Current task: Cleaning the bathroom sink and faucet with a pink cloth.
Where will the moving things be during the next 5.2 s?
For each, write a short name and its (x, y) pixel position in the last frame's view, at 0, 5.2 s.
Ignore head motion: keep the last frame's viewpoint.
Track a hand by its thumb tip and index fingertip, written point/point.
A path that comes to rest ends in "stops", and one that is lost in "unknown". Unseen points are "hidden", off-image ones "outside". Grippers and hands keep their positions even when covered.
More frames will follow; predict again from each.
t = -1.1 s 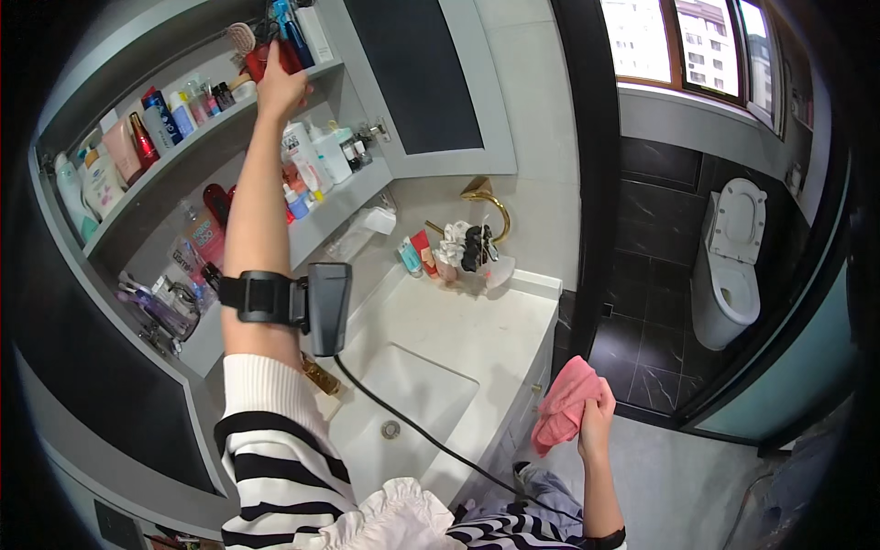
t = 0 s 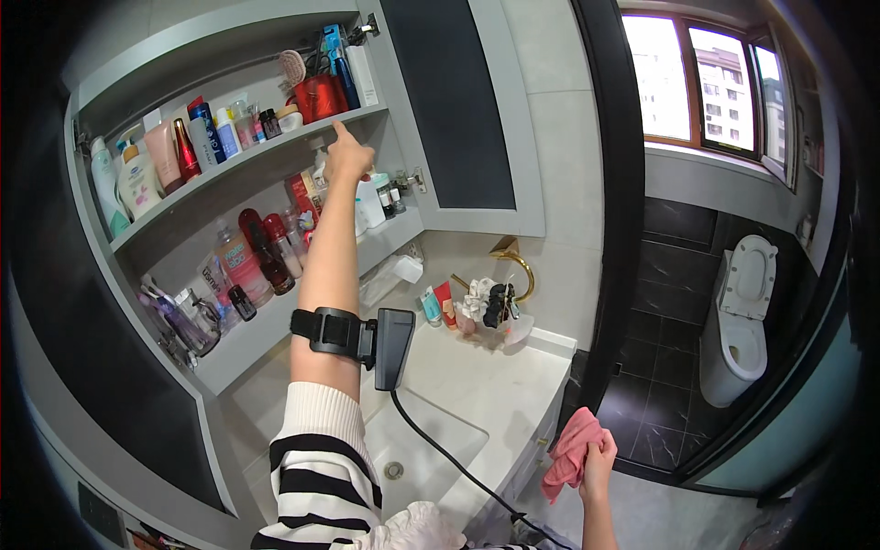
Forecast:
left hand: (363, 153)/(330, 119) (463, 129)/(441, 116)

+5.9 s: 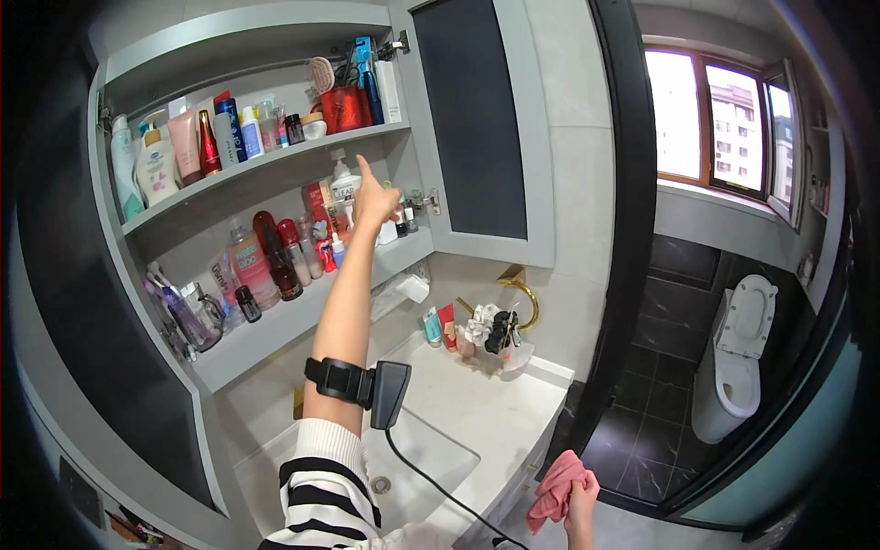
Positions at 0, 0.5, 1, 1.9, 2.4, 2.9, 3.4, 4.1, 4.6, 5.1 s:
pink cloth: (555, 489) (565, 469) (600, 485) (600, 490) (597, 492) (594, 497) (595, 496) (594, 497) (602, 486) (595, 485)
left hand: (394, 195)/(359, 163) (507, 439)/(511, 431) (513, 458)/(513, 451) (521, 468)/(520, 460) (518, 470)/(518, 460) (517, 474)/(516, 464) (511, 474)/(509, 462) (487, 473)/(486, 459) (493, 503)/(498, 479) (476, 497)/(476, 473)
right hand: (572, 481)/(573, 477) (569, 474)/(576, 465) (618, 475)/(618, 477) (617, 478)/(615, 484) (613, 481)/(612, 487) (609, 483)/(609, 490) (609, 484)/(610, 489) (607, 485)/(608, 490) (606, 489)/(616, 482) (595, 502)/(609, 483)

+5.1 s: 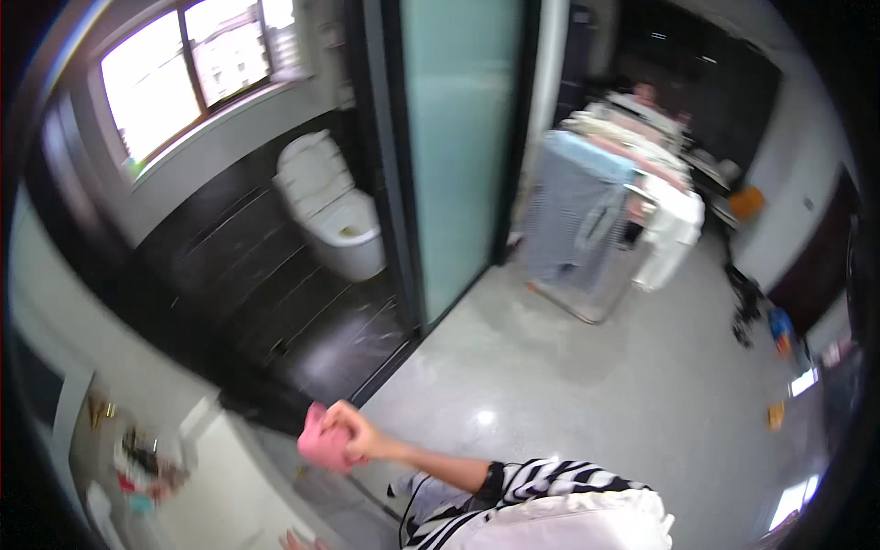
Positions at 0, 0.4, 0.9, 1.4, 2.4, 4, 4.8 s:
pink cloth: (326, 441) (345, 447) (323, 471) (281, 482) (316, 530) (251, 465) (243, 431)
left hand: (319, 536)/(290, 529) (341, 536)/(308, 531) outside outside outside outside outside
right hand: (346, 448)/(331, 426) (356, 431)/(334, 415) (314, 434)/(301, 453) (248, 454)/(253, 480) (295, 520)/(295, 529) (235, 446)/(226, 448) (220, 405)/(213, 410)

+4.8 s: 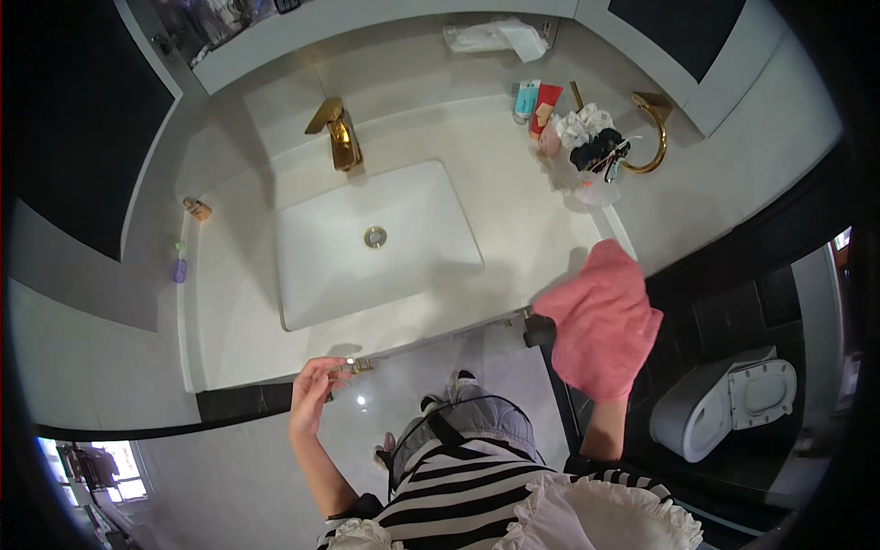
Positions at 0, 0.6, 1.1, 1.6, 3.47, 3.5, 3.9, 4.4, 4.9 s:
pink cloth: (602, 320) (583, 261) (471, 294) (588, 252) (303, 244) (300, 245) (267, 308) (274, 319) (248, 259)
left hand: (327, 375)/(334, 363) (296, 397)/(300, 383) (308, 382)/(312, 367) (288, 410)/(291, 398) (269, 490)/(272, 482) (270, 486)/(273, 477) (286, 345)/(276, 339) (276, 307)/(255, 303) (244, 241)/(226, 237)
right hand: (639, 307)/(633, 289) (573, 248)/(577, 243) (448, 306)/(449, 294) (589, 257)/(591, 249) (266, 273)/(268, 264) (262, 280)/(262, 271) (291, 366)/(271, 362) (363, 256)/(349, 253) (397, 237)/(389, 238)

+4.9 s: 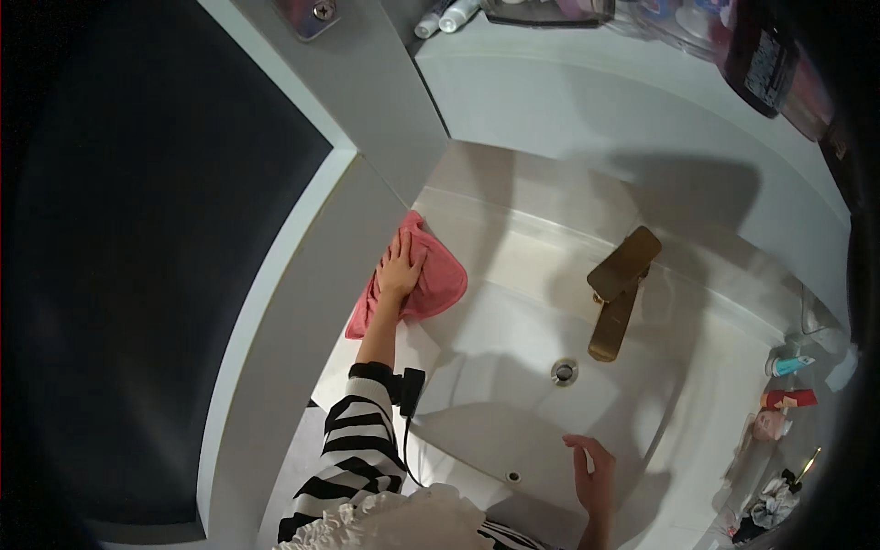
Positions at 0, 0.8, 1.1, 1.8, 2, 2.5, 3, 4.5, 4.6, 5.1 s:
pink cloth: (417, 276) (374, 356) (419, 279) (360, 388) (373, 369) (410, 291) (335, 372) (537, 283) (543, 273) (464, 259)
left hand: (424, 253)/(405, 230) (367, 329)/(354, 311) (403, 249)/(387, 227) (340, 367)/(322, 347) (355, 334)/(341, 313) (394, 267)/(380, 242) (326, 362)/(312, 344) (587, 294)/(583, 264) (578, 293)/(577, 265) (489, 250)/(470, 227)
right hand: (581, 447)/(573, 440) (566, 441)/(557, 437) (575, 443)/(564, 440) (564, 451)/(556, 446) (557, 450)/(548, 444) (569, 456)/(557, 451) (555, 461)/(543, 456) (581, 470)/(576, 460) (588, 473)/(582, 462) (590, 468)/(586, 456)

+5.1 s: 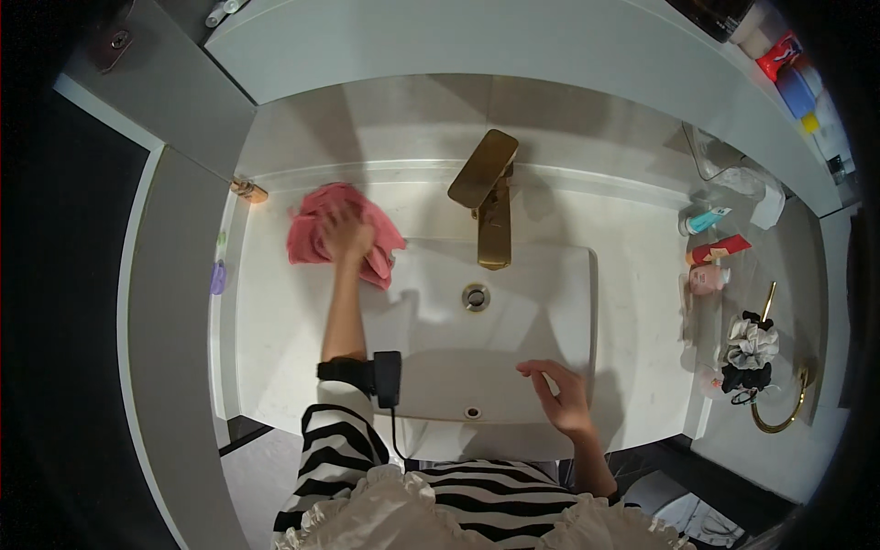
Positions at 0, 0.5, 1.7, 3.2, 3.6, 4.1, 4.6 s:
pink cloth: (344, 231) (369, 228) (441, 365) (506, 331) (482, 342) (481, 353) (472, 350)
left hand: (364, 214)/(340, 200) (369, 211)/(343, 199) (412, 349)/(415, 339) (449, 321)/(443, 355) (485, 346)/(494, 348) (492, 354)/(494, 350) (484, 383)/(476, 331)
right hand: (537, 375)/(527, 365) (546, 379)/(537, 370) (448, 371)/(459, 345) (581, 304)/(562, 312) (465, 411)/(489, 360) (475, 400)/(502, 358) (480, 368)/(496, 328)

